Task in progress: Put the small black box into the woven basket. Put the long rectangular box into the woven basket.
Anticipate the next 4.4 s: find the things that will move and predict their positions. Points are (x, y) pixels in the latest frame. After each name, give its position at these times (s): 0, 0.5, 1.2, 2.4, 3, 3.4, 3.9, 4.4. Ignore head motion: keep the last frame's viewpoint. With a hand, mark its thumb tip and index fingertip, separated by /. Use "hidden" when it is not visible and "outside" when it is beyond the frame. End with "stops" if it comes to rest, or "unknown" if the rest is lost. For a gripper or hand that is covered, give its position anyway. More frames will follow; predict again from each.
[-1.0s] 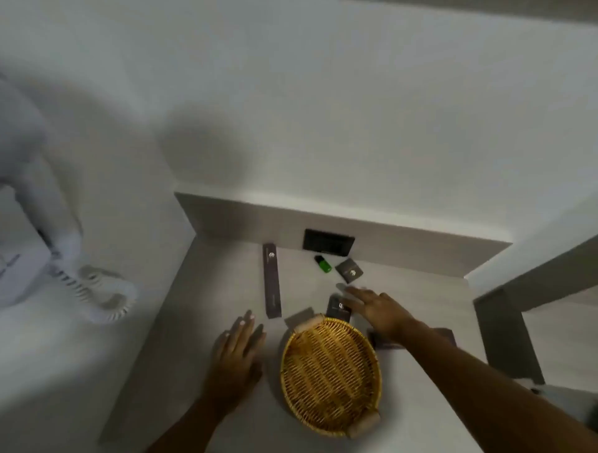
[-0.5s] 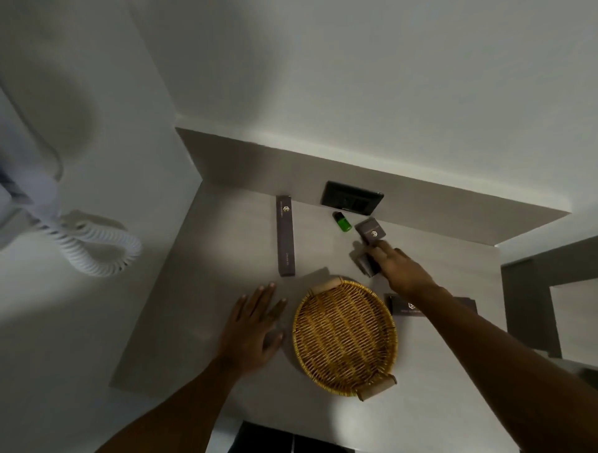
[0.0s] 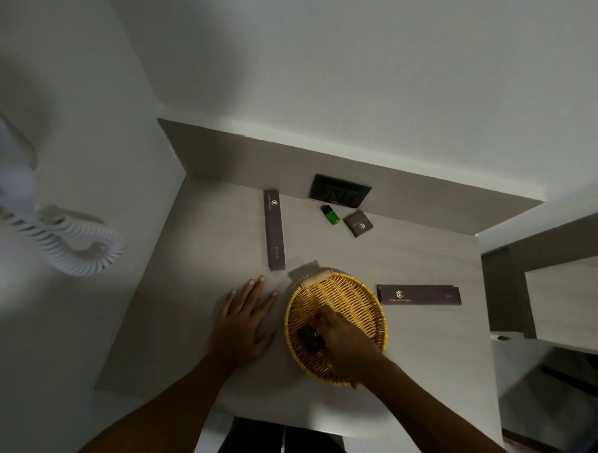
small black box: (358, 223) (358, 223) (370, 227) (328, 328) stops
wide long rectangular box: (420, 295) (420, 295) (420, 295) (419, 296) (410, 309) (368, 337) (344, 344) (344, 344)
right hand: (320, 346)/(308, 314) (324, 316)/(327, 295) (366, 242)/(378, 223) (398, 313)/(397, 288) (424, 281)/(444, 275) (391, 312)/(412, 322) (368, 275)/(377, 278) (263, 229)/(285, 217)

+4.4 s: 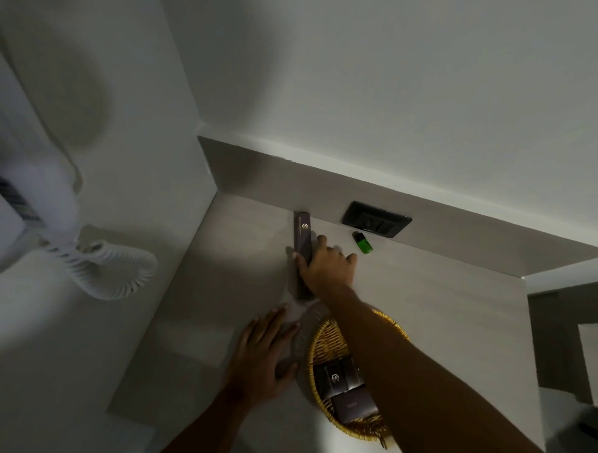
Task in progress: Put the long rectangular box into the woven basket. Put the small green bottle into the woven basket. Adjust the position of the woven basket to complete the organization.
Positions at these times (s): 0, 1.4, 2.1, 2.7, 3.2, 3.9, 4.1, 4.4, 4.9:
narrow long rectangular box: (303, 254) (353, 334) (361, 332) stops
small green bottle: (363, 243) (363, 243) (360, 243) (398, 354) (394, 355) (405, 368) stops
left hand: (296, 364)/(295, 323) (295, 364)/(295, 323) (295, 365)/(295, 324) (295, 363)/(295, 323) (295, 361)/(295, 323) (298, 362)/(297, 324) (307, 344)/(304, 313) (350, 315)/(348, 305) (332, 321)/(329, 313)
right hand: (294, 254)/(316, 243) (380, 339)/(368, 311) (363, 251)/(368, 247) (392, 363)/(389, 349) (387, 359)/(389, 349) (426, 402)/(448, 389) (415, 428)/(426, 435) (404, 426)/(406, 437) (424, 395)/(426, 398)

